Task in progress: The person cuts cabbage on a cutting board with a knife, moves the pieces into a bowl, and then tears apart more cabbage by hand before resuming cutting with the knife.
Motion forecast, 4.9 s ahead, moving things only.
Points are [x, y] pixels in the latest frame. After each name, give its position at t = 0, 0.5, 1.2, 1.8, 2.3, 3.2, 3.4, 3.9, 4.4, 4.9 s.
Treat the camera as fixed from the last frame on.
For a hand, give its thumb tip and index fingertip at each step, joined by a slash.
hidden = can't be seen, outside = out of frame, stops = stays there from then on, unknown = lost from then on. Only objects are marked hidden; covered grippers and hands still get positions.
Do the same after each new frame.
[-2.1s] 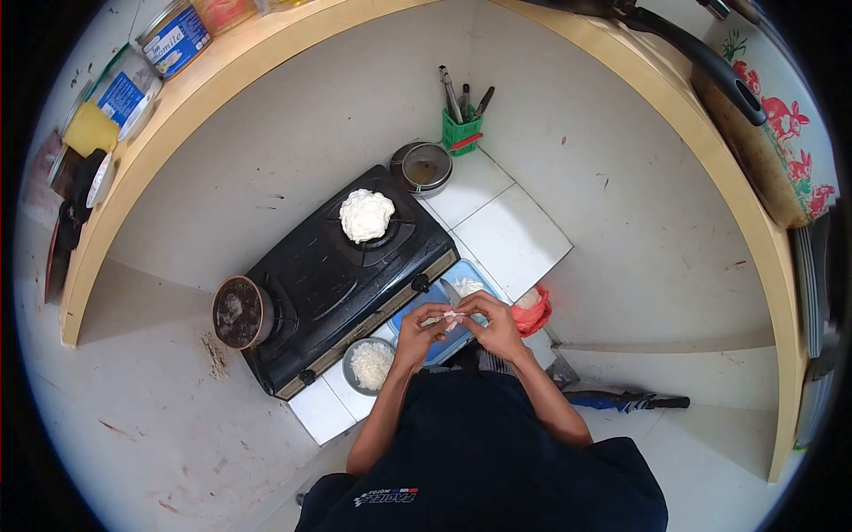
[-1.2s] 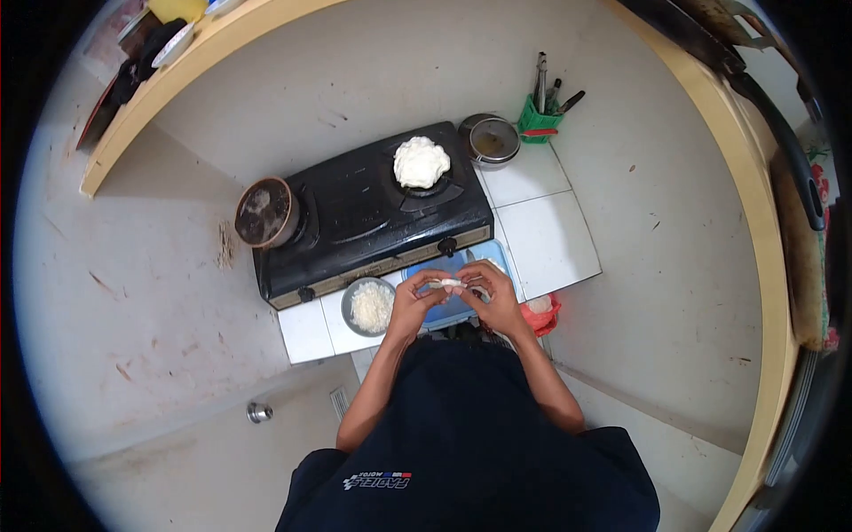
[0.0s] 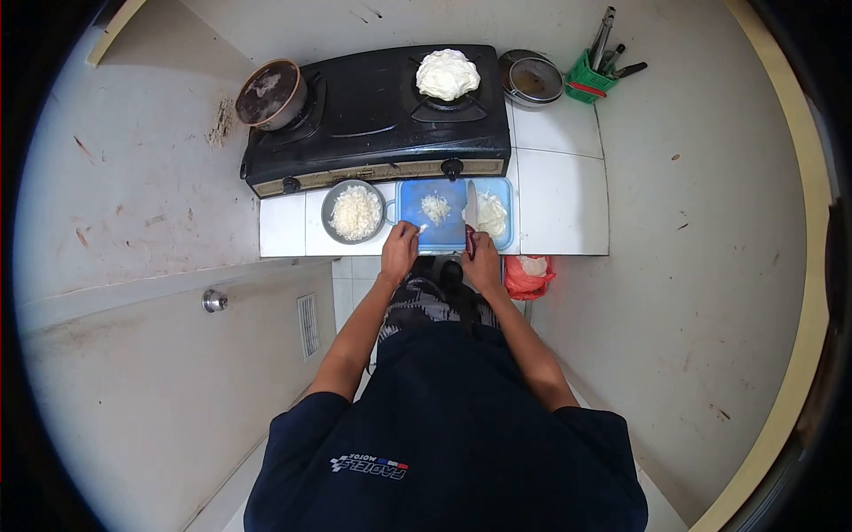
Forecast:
kitchen knife with dark red handle: [470, 221] [464, 228] [449, 239] [463, 238] [461, 238] [453, 243] [451, 246] [447, 250] [445, 255] [435, 246]
right hand: [466, 250]/[477, 235] [474, 263]/[482, 245] [459, 257]/[466, 255] [469, 257]/[475, 256] [467, 257]/[474, 256] [461, 260]/[469, 259] [460, 262]/[466, 261] [455, 267]/[463, 266] [451, 272]/[460, 268] [435, 259]/[446, 253]

